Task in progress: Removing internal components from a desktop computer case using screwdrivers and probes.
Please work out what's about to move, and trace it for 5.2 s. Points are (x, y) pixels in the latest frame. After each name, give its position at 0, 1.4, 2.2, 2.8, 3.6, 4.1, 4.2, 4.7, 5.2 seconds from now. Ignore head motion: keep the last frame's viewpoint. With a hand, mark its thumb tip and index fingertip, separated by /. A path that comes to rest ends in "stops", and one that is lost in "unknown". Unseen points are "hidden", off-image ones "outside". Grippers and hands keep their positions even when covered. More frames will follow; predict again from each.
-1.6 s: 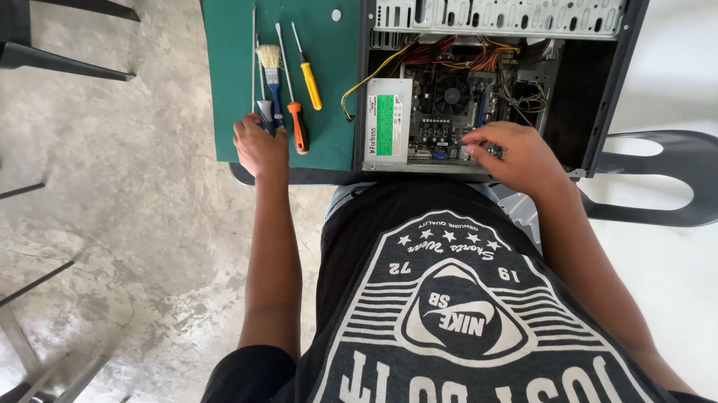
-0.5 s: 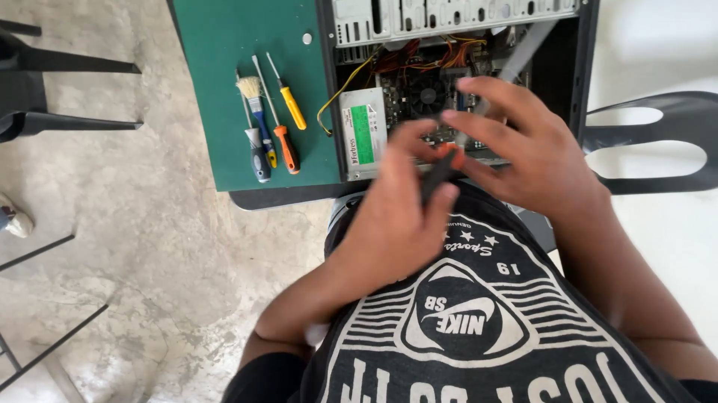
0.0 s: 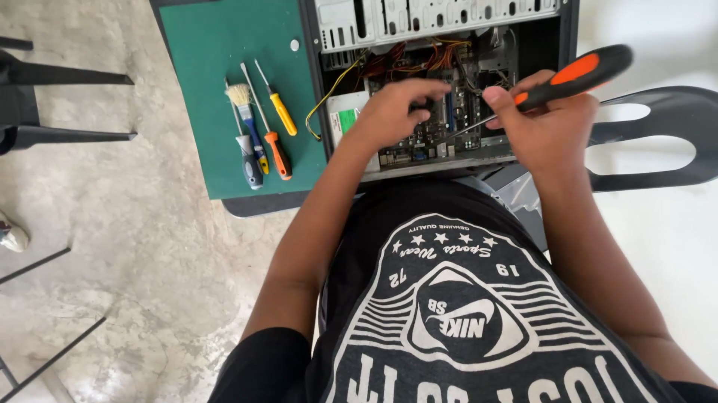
long screwdriver with black and orange handle: (523, 101) (508, 88) (482, 68) (484, 88) (475, 93) (476, 83) (478, 77) (465, 87) (449, 97)
left hand: (424, 117)/(449, 86) (409, 117)/(445, 103) (449, 102)/(452, 102) (458, 112)/(447, 110) (454, 109)/(460, 105) (459, 107)/(444, 106) (464, 115)/(461, 107) (453, 105)/(439, 106) (449, 113)/(458, 107)
right hand: (488, 86)/(508, 106) (477, 75)/(494, 87) (457, 79)/(480, 61) (484, 95)/(494, 72) (479, 108)/(517, 94) (472, 124)/(494, 38) (467, 92)/(516, 66) (460, 111)/(518, 87) (460, 126)/(471, 66)

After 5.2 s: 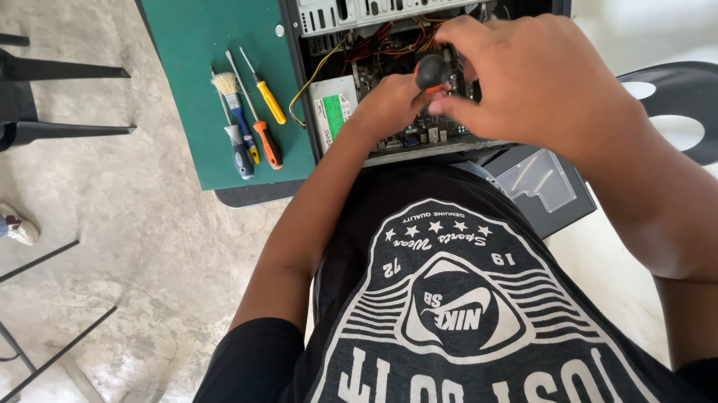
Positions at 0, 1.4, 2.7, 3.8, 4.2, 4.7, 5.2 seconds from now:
long screwdriver with black and orange handle: (432, 78) (461, 61) (451, 83) (444, 66) (451, 68) (422, 68) (412, 70)
left hand: (436, 95)/(445, 89) (460, 81)/(450, 74) (444, 90)/(450, 89) (447, 83)/(458, 75) (456, 100)/(445, 85) (404, 93)/(399, 103) (400, 95)/(403, 100)
right hand: (438, 108)/(449, 44) (449, 73)/(465, 54) (448, 110)/(446, 99) (446, 97)/(434, 45) (463, 82)/(447, 62) (419, 80)/(422, 55) (411, 81)/(402, 55)

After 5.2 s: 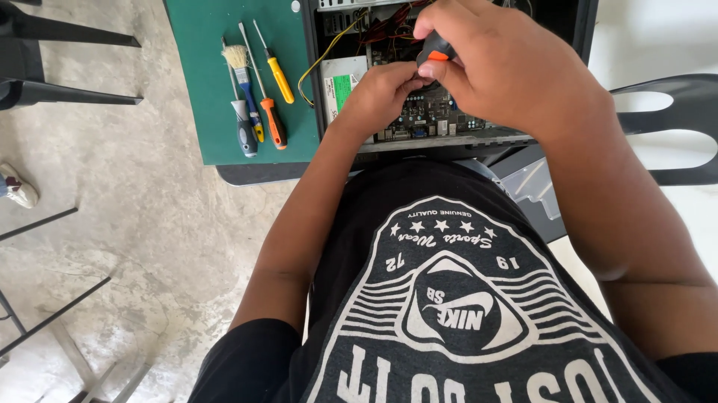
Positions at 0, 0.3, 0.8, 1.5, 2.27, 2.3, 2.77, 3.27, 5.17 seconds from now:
long screwdriver with black and orange handle: (434, 54) (432, 56) (430, 53) (429, 49) (423, 72) (425, 70) (429, 71) (432, 72) (421, 91)
left hand: (417, 81)/(420, 86) (417, 79)/(421, 82) (417, 80)/(424, 81) (417, 77)/(424, 76) (415, 80)/(418, 75) (416, 78)/(418, 75) (412, 83)/(415, 92) (422, 77)/(428, 64) (428, 86)/(419, 90)
right hand: (434, 62)/(427, 33) (431, 62)/(426, 34) (430, 60)/(421, 39) (425, 58)/(422, 31) (423, 106)/(432, 58) (404, 113)/(430, 43) (462, 84)/(432, 101) (475, 67)/(457, 71) (453, 103)/(430, 91)

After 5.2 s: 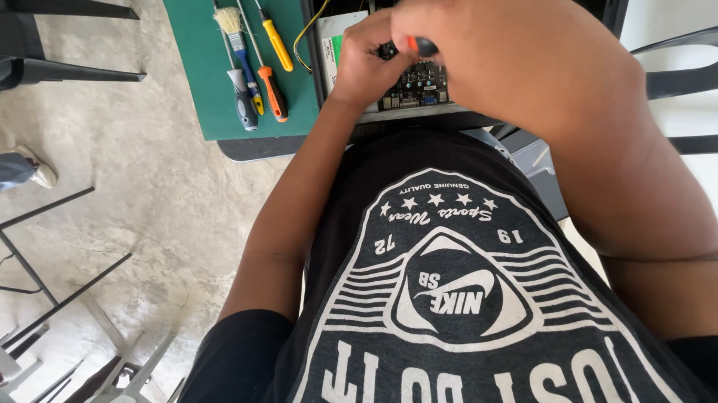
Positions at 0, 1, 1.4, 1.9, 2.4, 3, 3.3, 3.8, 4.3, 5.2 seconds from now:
long screwdriver with black and orange handle: (417, 46) (418, 32) (426, 43) (396, 7) (401, 0) (422, 7) (425, 30) (424, 5) outside outside
left hand: (427, 40)/(418, 47) (423, 40)/(421, 41) (417, 41)/(395, 57) (407, 34)/(394, 41) (413, 34)/(407, 19) (421, 31)/(422, 19) (427, 41)/(412, 39) (429, 32)/(426, 22) (450, 41)/(419, 13) (430, 30)/(414, 12)
right hand: (452, 56)/(425, 44) (391, 58)/(414, 31) (428, 39)/(395, 54) (368, 26)/outside (395, 8)/outside (381, 21)/outside (387, 34)/outside (406, 11)/outside outside outside

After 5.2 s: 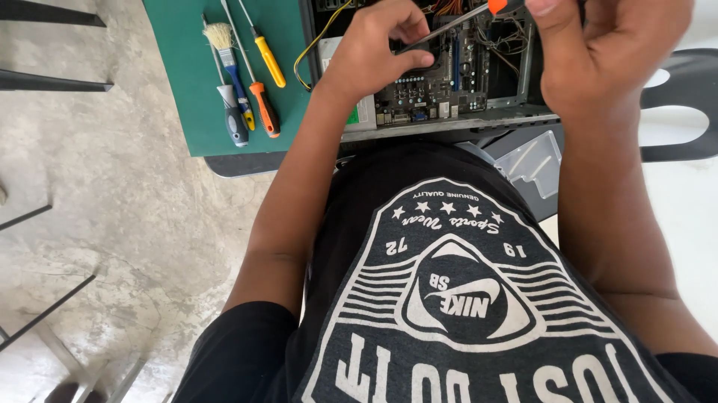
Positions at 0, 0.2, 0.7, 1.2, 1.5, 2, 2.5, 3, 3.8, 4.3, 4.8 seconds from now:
long screwdriver with black and orange handle: (485, 9) (481, 21) (504, 2) outside outside (506, 1) (498, 3) (560, 91) (380, 231) (384, 226) (386, 229)
left hand: (433, 58)/(420, 43) (414, 54)/(423, 42) (432, 55)/(447, 17) (430, 43)/outside (407, 36)/outside (416, 48)/(443, 18) (415, 45)/(444, 15) (358, 140)/(364, 128) (373, 171)/(383, 164) (382, 163)/(388, 153) (379, 164)/(383, 146)
right hand: outside (510, 2)/(534, 5) outside/(603, 16) outside outside outside outside/(592, 11) (642, 94)/(649, 80) (389, 268)/(377, 262) (390, 266)/(379, 260) (377, 270)/(394, 267)

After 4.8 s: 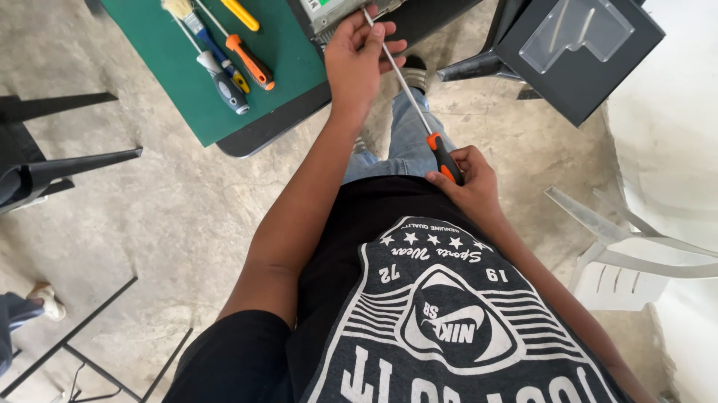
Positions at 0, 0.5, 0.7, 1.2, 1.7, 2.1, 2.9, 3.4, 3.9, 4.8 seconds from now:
long screwdriver with black and orange handle: (420, 114) (411, 111) (411, 113) (415, 112) (419, 112) (417, 114) (422, 119) (428, 119) (409, 135) (390, 125)
left hand: (379, 31)/(375, 9) (380, 33)/(377, 26) (375, 32)/(379, 19) (375, 28)/(379, 18) (363, 9)/(373, 11) (362, 15)/(374, 10) (361, 12)/(366, 13) (362, 30)/(366, 23) (328, 54)/(334, 54) (333, 40)/(333, 40)
right hand: (428, 172)/(447, 163) (415, 182)/(442, 164) (435, 154)/(419, 156) (430, 152)/(434, 149) (426, 159)/(441, 151) (436, 152)/(442, 149) (446, 152)/(447, 149) (451, 154)/(453, 151) (442, 166)/(437, 158) (416, 158)/(403, 152)

